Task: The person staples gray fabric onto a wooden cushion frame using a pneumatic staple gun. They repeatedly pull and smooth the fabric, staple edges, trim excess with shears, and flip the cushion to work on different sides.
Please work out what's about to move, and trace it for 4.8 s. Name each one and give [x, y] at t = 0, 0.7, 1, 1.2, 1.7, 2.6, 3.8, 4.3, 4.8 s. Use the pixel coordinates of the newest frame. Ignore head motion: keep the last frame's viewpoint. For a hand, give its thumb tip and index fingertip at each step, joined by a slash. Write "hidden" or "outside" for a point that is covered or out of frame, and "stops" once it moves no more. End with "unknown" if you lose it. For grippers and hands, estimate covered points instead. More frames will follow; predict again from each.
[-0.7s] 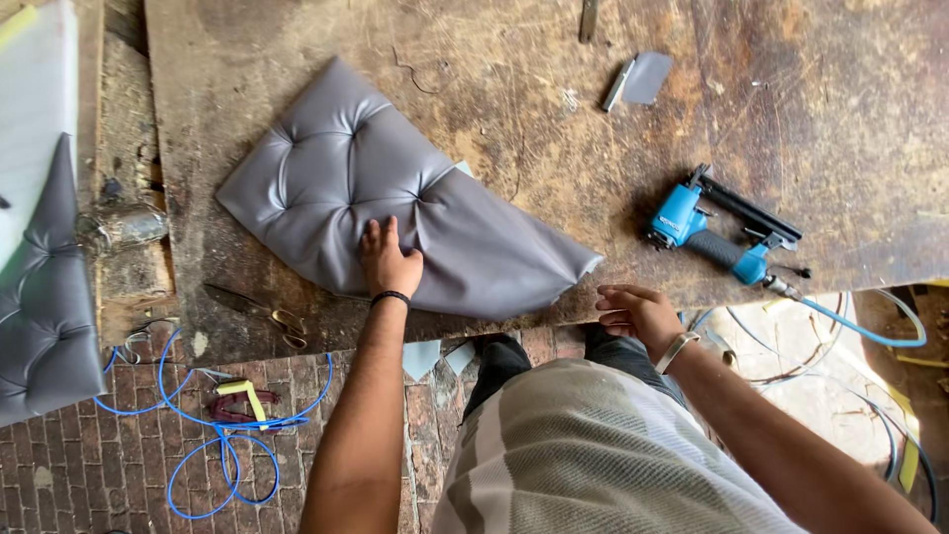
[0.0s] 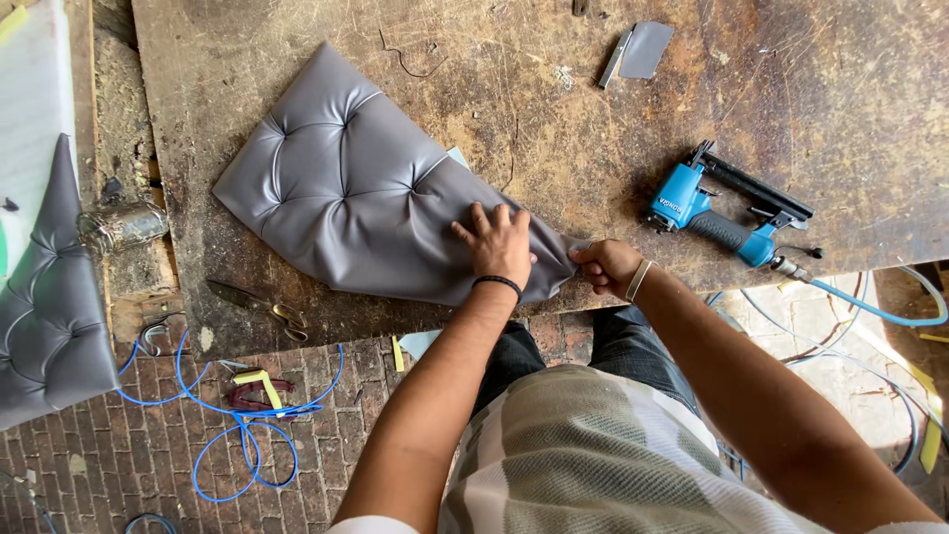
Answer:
gray tufted cushion: [378, 200] [372, 193] [377, 193] [373, 192] [366, 188] [366, 208] [371, 194] [398, 178] [400, 184]
large metal shears: [264, 307] [264, 307] [264, 307] [264, 307] [264, 307] [264, 307] [526, 297] [599, 303] [615, 312]
left hand: [531, 258]/[524, 216] [547, 252]/[553, 259] [554, 272]/[571, 249] [550, 261]/[563, 257] [545, 260]/[553, 265] [548, 262]/[550, 229] [475, 275]/[479, 262] [584, 237]/[586, 208] [603, 233]/[586, 219]
right hand: [569, 250]/[590, 260] [563, 324]/[567, 284] [573, 286]/[589, 272] [573, 290]/[582, 273] [590, 318]/[580, 291] [524, 298]/[529, 295] [508, 344]/[518, 350] [572, 329]/[565, 355] [568, 337]/[565, 364]

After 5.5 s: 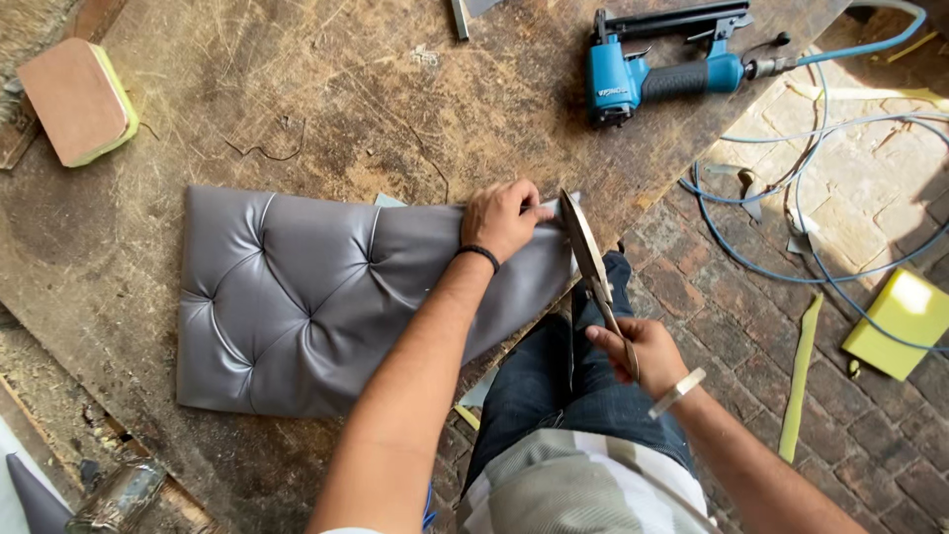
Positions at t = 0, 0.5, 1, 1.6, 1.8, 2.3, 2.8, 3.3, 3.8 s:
gray tufted cushion: [341, 297] [325, 316] [334, 301] [324, 299] [327, 302] [328, 298] [325, 307] [356, 315] [344, 332]
large metal shears: [598, 285] [615, 297] [613, 285] [579, 284] [581, 290] [576, 289] [611, 283] [656, 278] [666, 306]
left hand: [556, 215]/[536, 210] [553, 237]/[534, 231] [557, 219]/[544, 218] [510, 189]/[511, 180] [504, 191]/[510, 178] [498, 191]/[503, 173] [506, 188]/[502, 177] [559, 271]/[554, 265] [554, 260]/[550, 261]
right hand: [593, 340]/[608, 363] [611, 341]/[628, 363] [604, 338]/[616, 360] [579, 336]/[600, 361] [579, 339]/[595, 359] [576, 339]/[591, 358] [606, 333]/[625, 353] [664, 328]/[690, 349] [675, 357]/[703, 378]

